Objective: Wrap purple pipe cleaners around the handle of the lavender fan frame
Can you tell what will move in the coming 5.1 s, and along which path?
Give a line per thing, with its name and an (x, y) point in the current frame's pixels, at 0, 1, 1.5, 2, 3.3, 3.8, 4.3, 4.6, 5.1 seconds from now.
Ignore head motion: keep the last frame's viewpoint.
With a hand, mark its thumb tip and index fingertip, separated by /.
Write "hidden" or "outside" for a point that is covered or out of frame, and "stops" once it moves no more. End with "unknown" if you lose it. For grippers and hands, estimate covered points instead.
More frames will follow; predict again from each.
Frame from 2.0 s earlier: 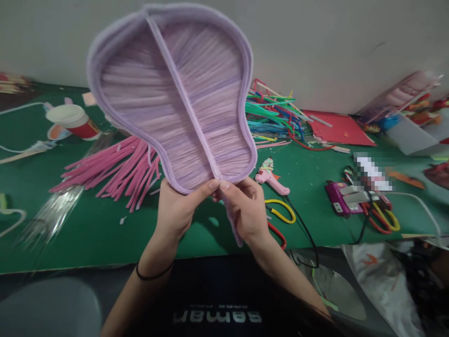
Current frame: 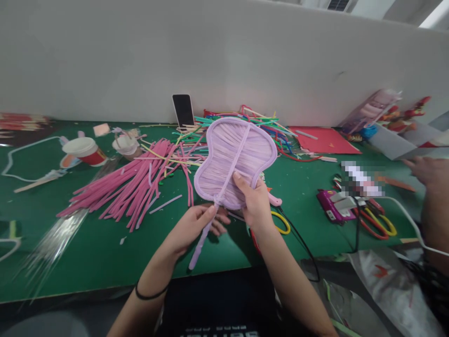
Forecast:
lavender pipe-cleaner fan: (234, 166) (200, 159) (185, 173) (172, 168) (218, 163) (235, 155) (226, 152) (232, 147) (225, 144)
left hand: (221, 207)/(225, 220) (155, 186)/(178, 187) (154, 192)/(186, 185) (201, 195)/(189, 183) (216, 206)/(215, 196) (200, 200)/(197, 198) (210, 199)/(204, 194) (215, 200)/(218, 205) (214, 202)/(217, 209)
right hand: (235, 172)/(237, 168) (246, 189)/(244, 198) (225, 199)/(220, 198) (214, 207)/(210, 220) (223, 187)/(224, 186) (230, 189)/(228, 180) (214, 189)/(214, 185) (222, 182)/(222, 181) (214, 179)/(214, 180)

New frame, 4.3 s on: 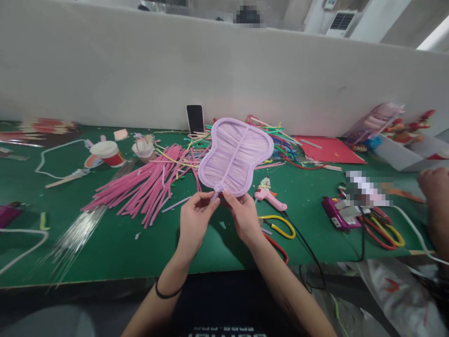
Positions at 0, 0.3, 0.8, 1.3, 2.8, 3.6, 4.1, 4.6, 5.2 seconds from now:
lavender pipe-cleaner fan: (235, 157) (240, 153) (234, 150) (235, 164) (199, 208) stops
short purple pipe cleaner piece: (176, 204) (176, 204) (176, 204) (176, 204) (228, 188) (230, 181) stops
left hand: (221, 199)/(215, 194) (225, 200)/(228, 205) (225, 202)/(227, 209) (209, 200)/(214, 204) (196, 203)/(196, 209) (214, 151)/(215, 149) (209, 149)/(208, 151) (207, 152)/(206, 153) (170, 120)/(165, 118)
right hand: (225, 190)/(225, 186) (233, 184)/(232, 183) (226, 180)/(225, 182) (239, 186)/(233, 191) (237, 181)/(235, 187) (252, 136)/(245, 119) (252, 134)/(248, 124) (253, 137)/(248, 127) (247, 135)/(244, 120)

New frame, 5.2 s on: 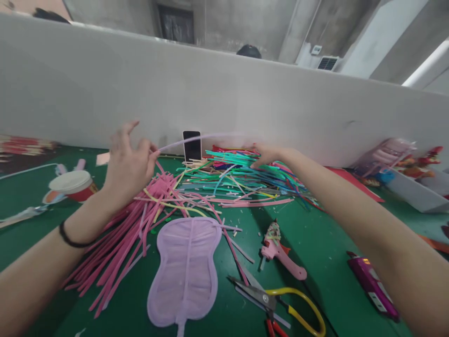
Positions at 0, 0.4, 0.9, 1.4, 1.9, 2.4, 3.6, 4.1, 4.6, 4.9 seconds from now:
lavender pipe-cleaner fan: (187, 271) (187, 271) (187, 271) (195, 261) (187, 214) (221, 232) (217, 224) (207, 243) (219, 288) (221, 279)
long purple pipe cleaner: (200, 138) (217, 83) (217, 254) (252, 283) outside hidden outside outside outside outside
left hand: (159, 153)/(153, 151) (163, 137)/(161, 134) (211, 278)/(211, 269) (184, 257)/(172, 229) (144, 231)/(151, 189) (195, 253)/(202, 249) (193, 240)/(199, 221) (182, 249)/(185, 230) (231, 252)/(225, 243) (216, 240)/(213, 233)
right hand: (251, 167)/(248, 150) (271, 76)/(274, 14) (209, 280)/(209, 271) (252, 292)/(241, 273) (304, 259)/(279, 247) (355, 299)/(307, 260) outside/(217, 297) (278, 259)/(265, 237) (245, 248)/(236, 226) (282, 257)/(263, 237)

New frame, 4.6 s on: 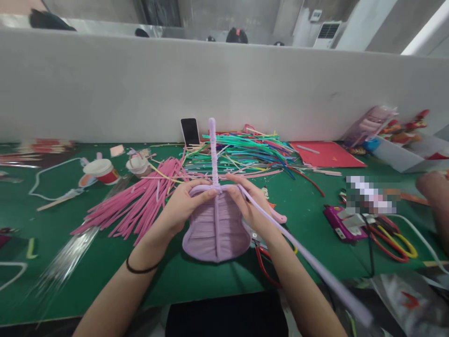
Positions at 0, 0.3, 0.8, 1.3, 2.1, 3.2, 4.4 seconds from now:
long purple pipe cleaner: (298, 245) (313, 234) (289, 238) (273, 251) (269, 257) (250, 258) (265, 262)
left hand: (220, 191)/(217, 191) (210, 190)/(209, 189) (214, 191)/(211, 191) (215, 192)/(211, 192) (209, 188)/(215, 192) (211, 194)/(205, 187) (213, 194)/(208, 191)
right hand: (228, 187)/(223, 178) (253, 191)/(243, 183) (228, 200)/(222, 196) (225, 202)/(220, 198) (223, 200)/(218, 197) (221, 200)/(218, 196) (221, 203)/(216, 204)

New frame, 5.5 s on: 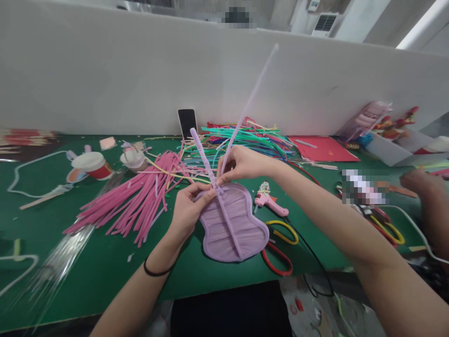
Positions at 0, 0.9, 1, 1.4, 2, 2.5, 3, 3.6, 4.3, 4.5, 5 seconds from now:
lavender pipe-cleaner fan: (230, 220) (229, 215) (230, 221) (218, 215) (208, 213) (215, 212) (221, 214) (219, 224) (198, 212) (197, 205) (198, 203)
long purple pipe cleaner: (246, 112) (250, 163) (252, 162) (311, 204) (286, 165) (267, 152) (273, 138) (261, 169) (284, 180) (283, 180) (268, 164)
left hand: (218, 192)/(213, 191) (220, 190)/(212, 186) (220, 193)/(213, 191) (212, 192)/(211, 184) (206, 203)/(201, 192) (217, 198)/(213, 189) (222, 201)/(217, 197) (216, 203)/(211, 182) (203, 192)/(204, 181) (200, 193)/(199, 186) (202, 180)/(202, 175)
right hand: (217, 185)/(219, 184) (214, 181)/(219, 184) (214, 183)/(219, 188) (215, 187)/(220, 191) (209, 190)/(213, 190) (216, 192)/(216, 187) (223, 199)/(222, 196) (212, 203)/(207, 194) (207, 183)/(208, 185) (207, 186)/(206, 189) (201, 178)/(208, 178)

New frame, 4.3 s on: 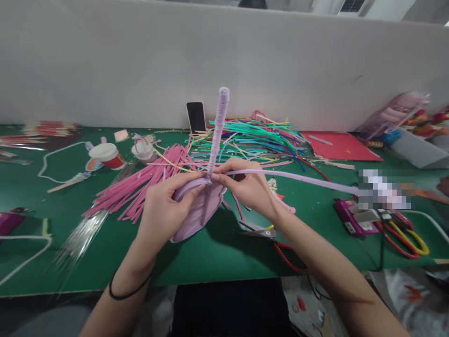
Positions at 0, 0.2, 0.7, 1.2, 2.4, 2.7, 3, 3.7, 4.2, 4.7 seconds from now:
lavender pipe-cleaner fan: (201, 203) (199, 197) (201, 194) (190, 190) (187, 184) (188, 184) (188, 187) stops
long purple pipe cleaner: (291, 176) (290, 175) (275, 159) (244, 197) (179, 183) (181, 181) (190, 176) stops
left hand: (205, 185)/(208, 173) (203, 185)/(203, 178) (205, 172)/(206, 167) (189, 163)/(189, 165) (176, 159)/(176, 163) (177, 160)/(179, 165) (177, 159)/(178, 165) (178, 160)/(178, 166) stops
right hand: (211, 175)/(211, 177) (210, 178)/(209, 181) (205, 171)/(212, 171) (195, 174)/(187, 171) (185, 193)/(177, 190) (183, 194)/(173, 195) (192, 184)/(181, 179) (192, 179)/(183, 174) (188, 180)/(180, 177) (189, 174)/(182, 171)

